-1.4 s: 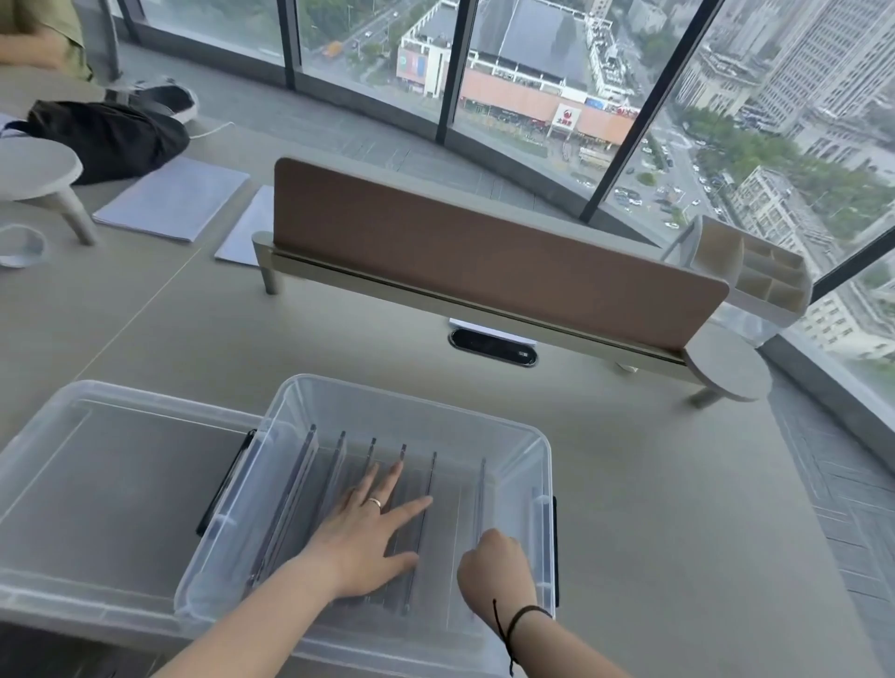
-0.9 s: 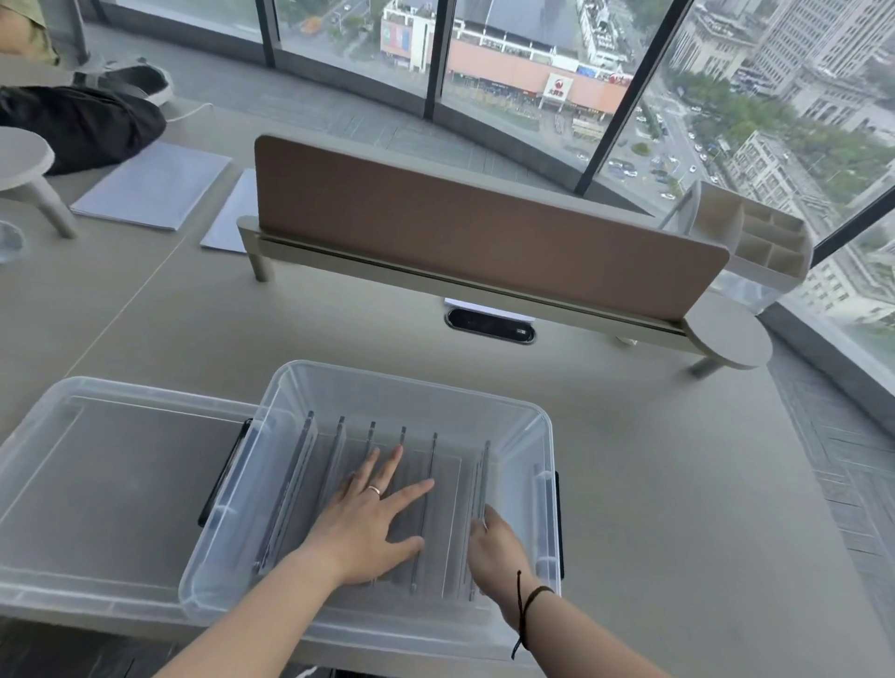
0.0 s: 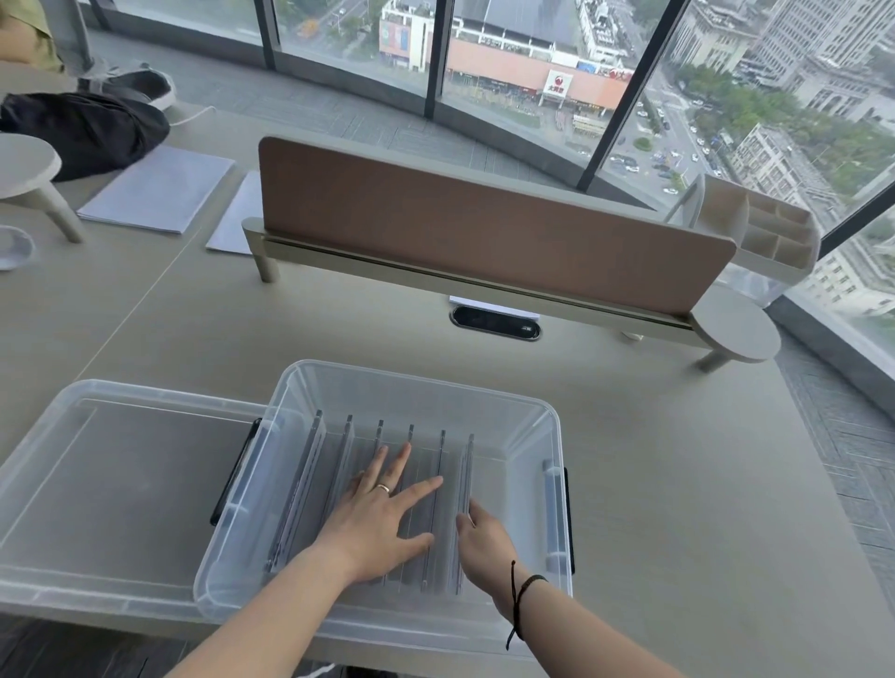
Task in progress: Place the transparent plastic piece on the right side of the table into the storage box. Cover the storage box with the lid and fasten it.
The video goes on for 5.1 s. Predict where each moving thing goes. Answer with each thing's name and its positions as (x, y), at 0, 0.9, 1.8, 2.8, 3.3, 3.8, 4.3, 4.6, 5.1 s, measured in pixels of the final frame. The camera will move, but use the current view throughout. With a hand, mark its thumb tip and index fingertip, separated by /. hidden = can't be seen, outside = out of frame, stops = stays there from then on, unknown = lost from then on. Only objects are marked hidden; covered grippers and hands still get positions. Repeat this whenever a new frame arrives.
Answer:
transparent plastic sign stand: (464, 512) (463, 490) stops
clear plastic box lid: (123, 496) (123, 496) (123, 496) (128, 506) (81, 444) (191, 430) (404, 493) (416, 500) (405, 502)
left hand: (434, 534)/(442, 473) (436, 521)/(424, 450) outside/(15, 453) outside outside outside/(11, 377) (237, 425)/(225, 438) (258, 433)/(241, 438) (248, 449)/(235, 450)
right hand: (466, 515)/(472, 492) (456, 484)/(473, 444) (179, 378)/(174, 383) (210, 405)/(228, 403) (142, 331)/(166, 331) (272, 303)/(291, 319) (469, 379)/(472, 389) (492, 388)/(493, 385) (525, 428)/(534, 395)

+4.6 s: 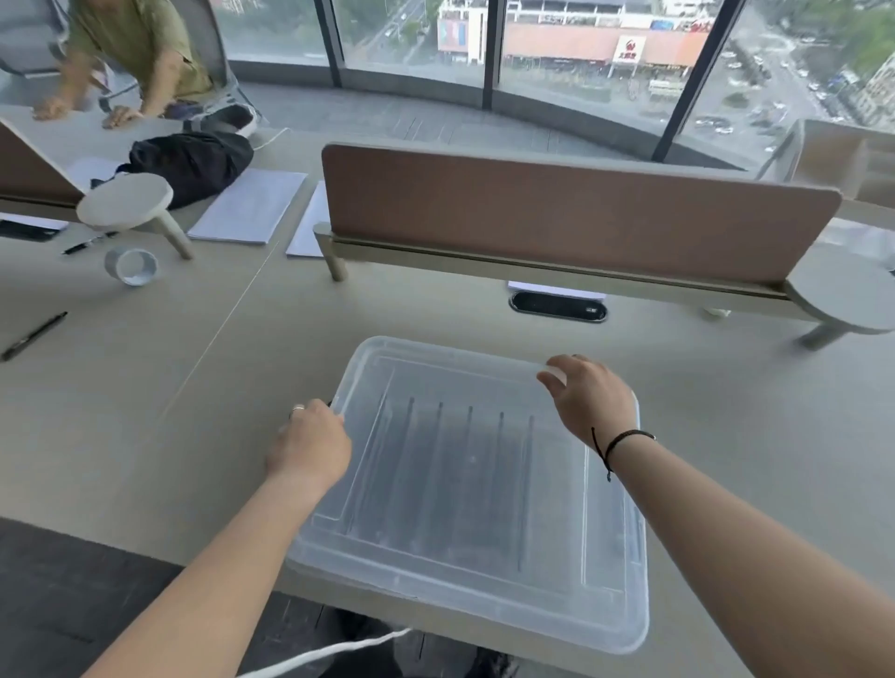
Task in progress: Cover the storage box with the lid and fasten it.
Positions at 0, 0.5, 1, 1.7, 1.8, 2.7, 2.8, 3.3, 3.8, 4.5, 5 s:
clear plastic box lid: (475, 478) (466, 481) (468, 473) (469, 443) stops
clear storage box with black latches: (468, 496) (468, 496) (466, 485) (468, 456) stops
left hand: (330, 412)/(317, 417) (322, 426)/(312, 428) (333, 410)/(326, 426) (346, 379)/(315, 389) (343, 383)/(322, 405) (375, 396)/(329, 371) (402, 402)/(368, 362) (453, 428)/(441, 378) (454, 428)/(444, 378) (426, 427)/(431, 388) (419, 430)/(419, 385)
right hand: (548, 368)/(550, 365) (585, 408)/(594, 374) (613, 445)/(630, 412) (601, 407)/(640, 410) (600, 410)/(620, 440) (569, 419)/(616, 406) (524, 417)/(558, 381) (467, 432)/(483, 390) (464, 431)/(482, 388) (470, 430)/(481, 390) (484, 446)/(495, 404)

